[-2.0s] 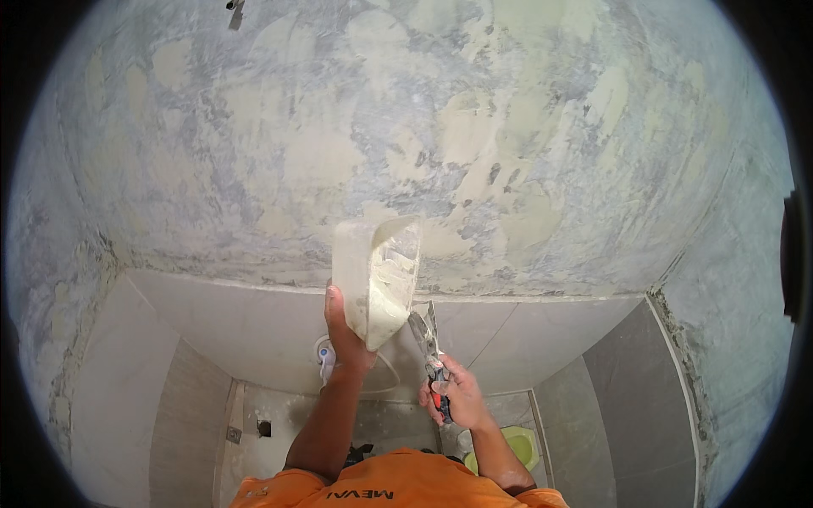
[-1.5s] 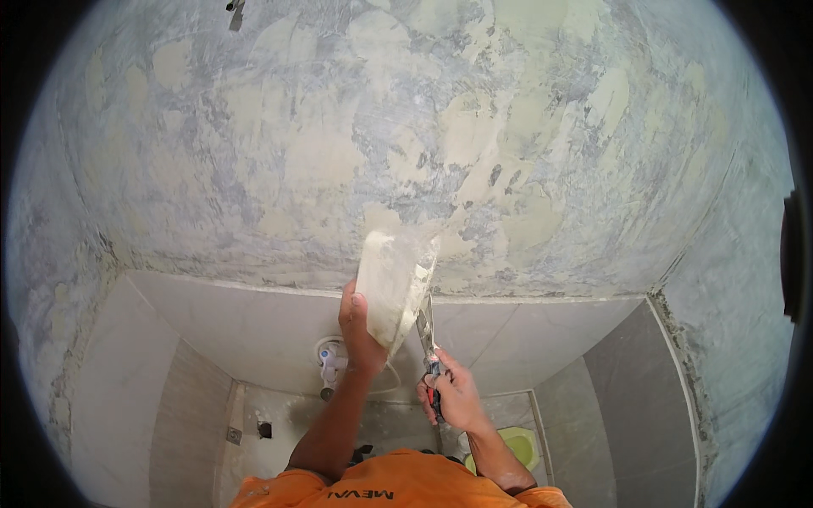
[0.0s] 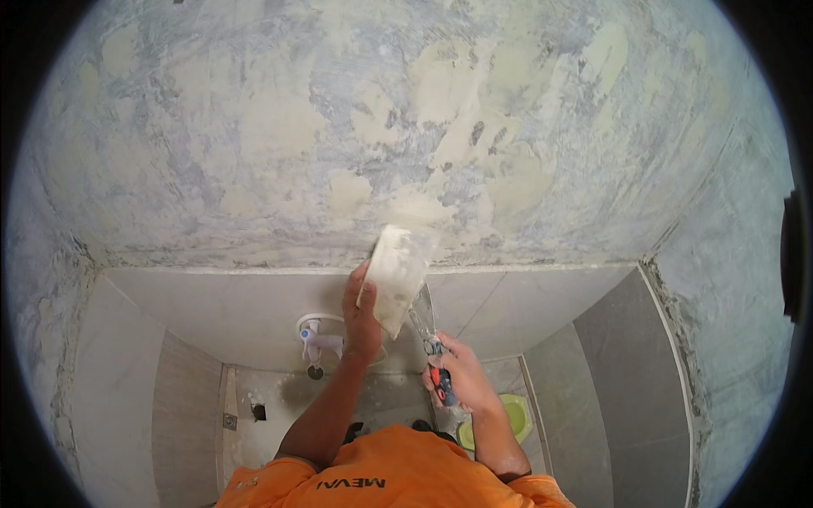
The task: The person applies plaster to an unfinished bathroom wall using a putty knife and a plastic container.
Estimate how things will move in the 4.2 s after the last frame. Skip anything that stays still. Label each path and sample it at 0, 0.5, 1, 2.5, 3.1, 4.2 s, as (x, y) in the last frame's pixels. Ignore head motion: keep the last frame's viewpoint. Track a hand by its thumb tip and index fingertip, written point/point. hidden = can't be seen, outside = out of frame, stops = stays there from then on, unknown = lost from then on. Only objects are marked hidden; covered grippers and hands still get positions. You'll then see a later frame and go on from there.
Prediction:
clear plastic plaster container: (398, 276) (377, 280) (376, 288) (429, 280) (385, 242) (401, 257)
putty knife with red and black handle: (433, 344) (443, 356) (395, 339) (500, 314) (441, 332) (438, 348)
left hand: (370, 283)/(373, 264) (325, 278)/(354, 265) (327, 284)/(366, 271) (384, 268)/(420, 262) (322, 247)/(358, 229) (343, 267)/(368, 248)
right hand: (434, 359)/(423, 340) (456, 382)/(446, 348) (412, 376)/(404, 340) (516, 323)/(490, 337) (458, 358)/(459, 337) (446, 363)/(438, 373)

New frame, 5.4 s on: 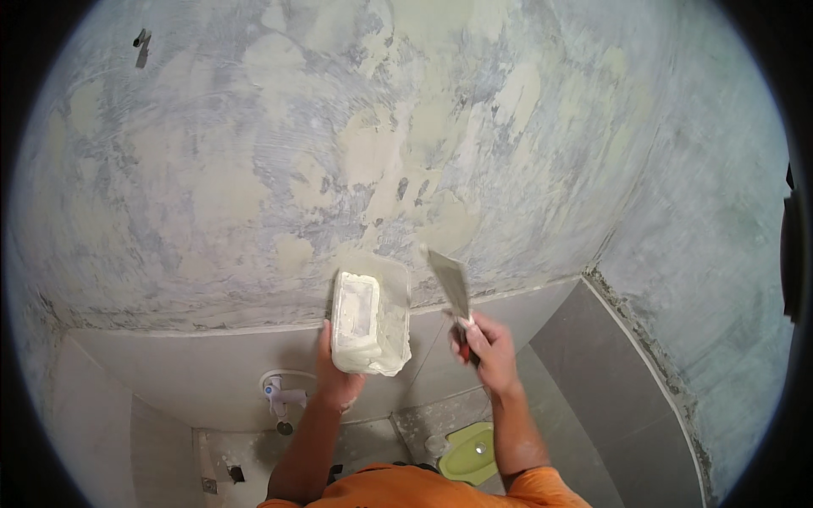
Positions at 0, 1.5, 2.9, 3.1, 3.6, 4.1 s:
clear plastic plaster container: (372, 314) (278, 323) (293, 330) (283, 331) (278, 332) (281, 324)
putty knife with red and black handle: (459, 305) (408, 260) (415, 262) (413, 185) (400, 249) (360, 286)
left hand: (327, 326)/(355, 311) (267, 348)/(272, 328) (259, 343)/(280, 322) (255, 354)/(272, 331) stops
right hand: (468, 327)/(448, 315) (397, 293)/(417, 263) (403, 301)/(421, 264) (398, 240)/(421, 198) (390, 286)/(407, 248) (352, 316)/(365, 280)

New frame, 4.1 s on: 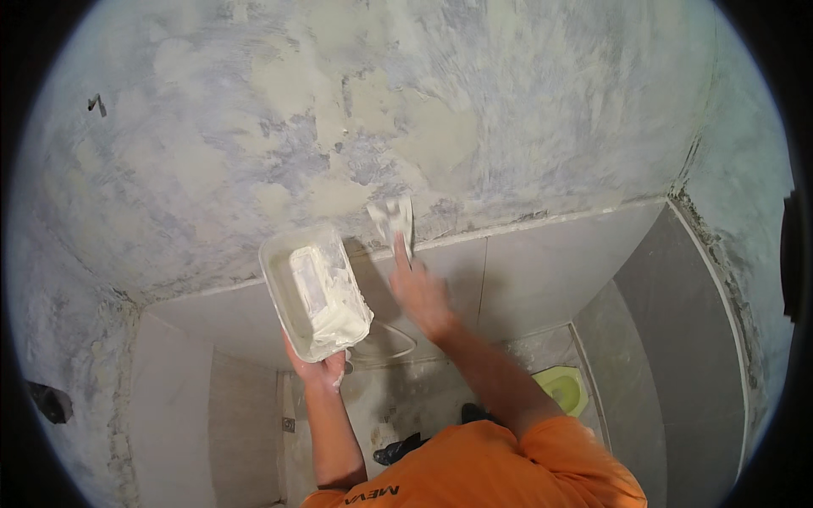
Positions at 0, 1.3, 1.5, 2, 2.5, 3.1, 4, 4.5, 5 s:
clear plastic plaster container: (314, 292) (329, 294) (325, 292) (303, 293) (301, 294) (304, 296) (308, 292) (310, 295) (342, 291)
putty knife with red and black handle: (398, 235) (443, 192) (438, 244) (450, 205) (460, 101) (469, 168) (462, 85) (458, 187) (447, 245)
left hand: (289, 321)/(306, 296) (288, 314)/(313, 290) (284, 312)/(309, 286) (272, 321)/(289, 294) (276, 321)/(290, 295) (277, 324)/(291, 298) (275, 317)/(293, 290) (277, 317)/(298, 291) (306, 311)/(327, 287)
right hand: (395, 269)/(401, 228) (432, 230)/(453, 184) (433, 276)/(449, 232) (434, 243)/(452, 193) (447, 164)/(472, 103) (452, 209)/(480, 166) (449, 146)/(467, 91) (450, 226)/(465, 182) (452, 284)/(453, 245)

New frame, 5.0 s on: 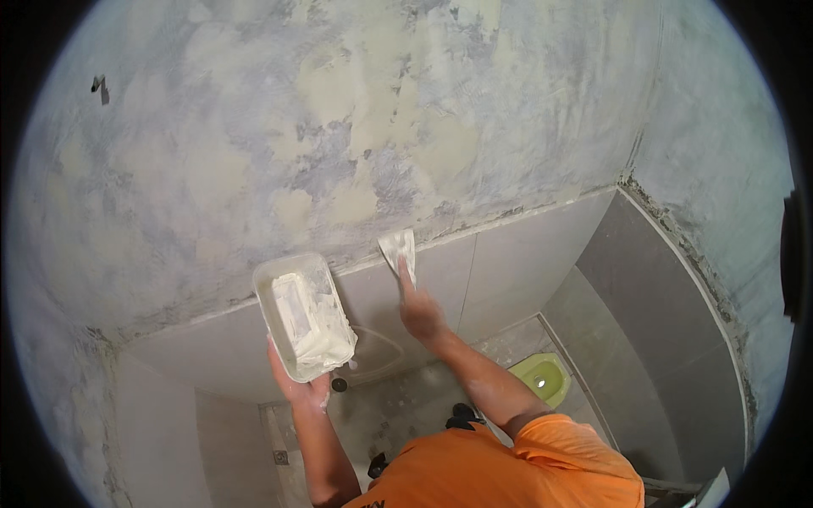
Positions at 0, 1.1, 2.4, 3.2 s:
putty knife with red and black handle: (401, 260) (414, 120) (423, 121) (410, 220)
left hand: (269, 340)/(288, 314) (263, 339)/(280, 308) (266, 329)/(285, 300) (250, 343)/(275, 313)
right hand: (412, 299)/(408, 259) (436, 114)/(470, 89) (449, 98)/(468, 86) (413, 233)/(421, 258)

